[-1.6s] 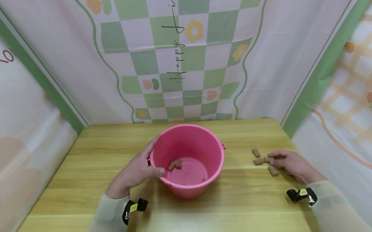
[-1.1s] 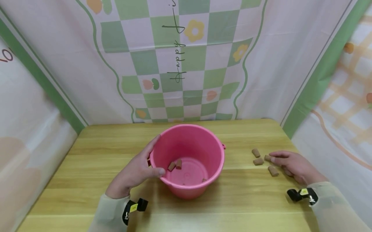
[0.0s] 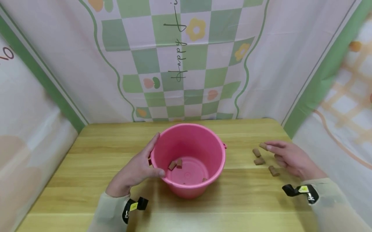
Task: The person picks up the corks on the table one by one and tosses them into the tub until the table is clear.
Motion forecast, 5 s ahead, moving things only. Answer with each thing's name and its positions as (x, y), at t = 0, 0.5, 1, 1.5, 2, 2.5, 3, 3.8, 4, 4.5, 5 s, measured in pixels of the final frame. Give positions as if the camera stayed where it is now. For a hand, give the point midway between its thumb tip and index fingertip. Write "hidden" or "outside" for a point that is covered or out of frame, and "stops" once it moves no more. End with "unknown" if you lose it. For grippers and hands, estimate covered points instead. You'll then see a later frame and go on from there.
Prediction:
brown cork: (264, 146) (255, 143) (246, 142) (236, 143) (230, 144) (222, 143) (217, 145) (201, 178) stops
right hand: (272, 145) (264, 142) (255, 142) (245, 142) (239, 143) (230, 143) (225, 144) (228, 142) (229, 141) (240, 136) (253, 135)

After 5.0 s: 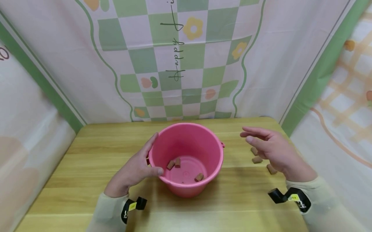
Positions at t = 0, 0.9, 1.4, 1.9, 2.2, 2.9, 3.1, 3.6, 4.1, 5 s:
right hand: (251, 134) (265, 136) (272, 144) (278, 153) (279, 157) (278, 163) stops

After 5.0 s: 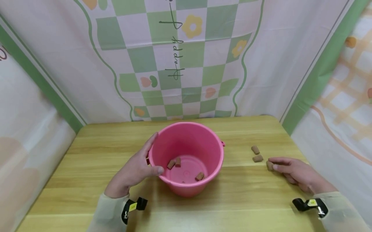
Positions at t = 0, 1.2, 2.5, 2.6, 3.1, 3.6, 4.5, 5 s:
brown cork: (270, 166) (277, 157) (257, 146) (256, 146) (251, 144) (242, 142) (227, 146) (221, 147)
right hand: (278, 163) (283, 157) (267, 143) (266, 143) (261, 142) (252, 140) (237, 144) (230, 146)

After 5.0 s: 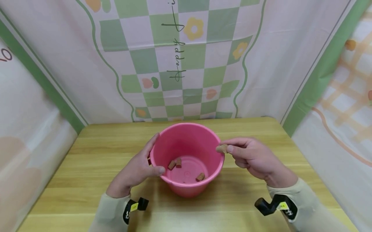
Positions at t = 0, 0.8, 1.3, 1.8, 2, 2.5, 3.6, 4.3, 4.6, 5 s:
brown cork: (222, 148) (219, 145) (216, 143) (215, 145) (215, 145) (207, 173) stops
right hand: (231, 147) (226, 144) (224, 142) (223, 142) (223, 143) (223, 145) (237, 141) (258, 137) (264, 136) (269, 142)

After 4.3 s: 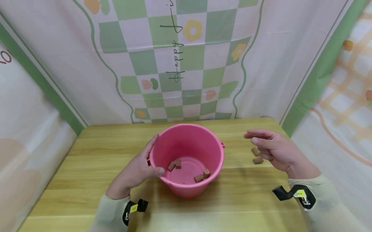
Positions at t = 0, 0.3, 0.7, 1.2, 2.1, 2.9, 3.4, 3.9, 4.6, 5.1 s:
right hand: (257, 137) (263, 136) (268, 143) (270, 150) (269, 156) (264, 160) (262, 162) (261, 162) (262, 164) (264, 160)

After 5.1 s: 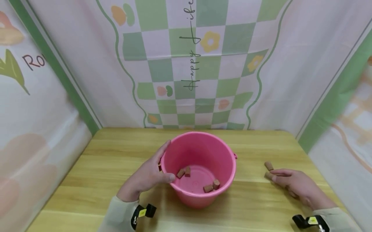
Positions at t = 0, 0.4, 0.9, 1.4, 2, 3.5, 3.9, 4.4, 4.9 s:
brown cork: (270, 176) (272, 174) (272, 164) (265, 151) (257, 147) (226, 149) (223, 150) (195, 176) (195, 176)
right hand: (278, 174) (280, 172) (281, 163) (275, 151) (266, 146) (234, 148) (231, 150) (234, 148) (237, 148)

